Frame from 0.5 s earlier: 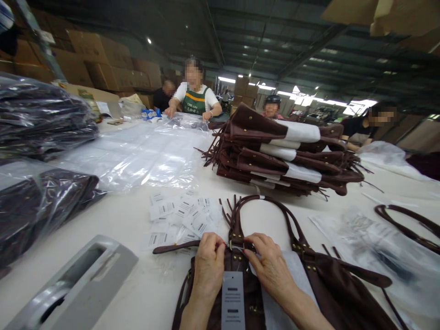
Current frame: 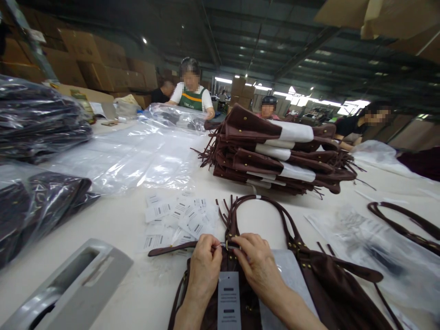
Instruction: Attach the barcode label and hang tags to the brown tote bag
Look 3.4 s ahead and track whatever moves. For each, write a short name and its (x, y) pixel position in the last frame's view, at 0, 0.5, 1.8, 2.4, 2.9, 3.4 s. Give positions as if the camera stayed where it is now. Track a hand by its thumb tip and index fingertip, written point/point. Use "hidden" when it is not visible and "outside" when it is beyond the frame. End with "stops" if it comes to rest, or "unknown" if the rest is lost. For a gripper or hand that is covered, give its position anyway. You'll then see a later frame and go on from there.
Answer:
white barcode tag: (271, 272) (271, 272) (250, 267) (243, 261) (227, 254) (216, 242)
left hand: (216, 248)/(220, 251) (217, 247)/(220, 252) (220, 243)/(220, 246) (219, 241)/(220, 245) (225, 257)/(226, 264) (219, 247)/(222, 256)
right hand: (239, 251)/(232, 243) (228, 244)/(223, 246) (253, 266)/(251, 260) (245, 254)/(244, 256) (227, 254)/(230, 253) (221, 250)/(218, 251)

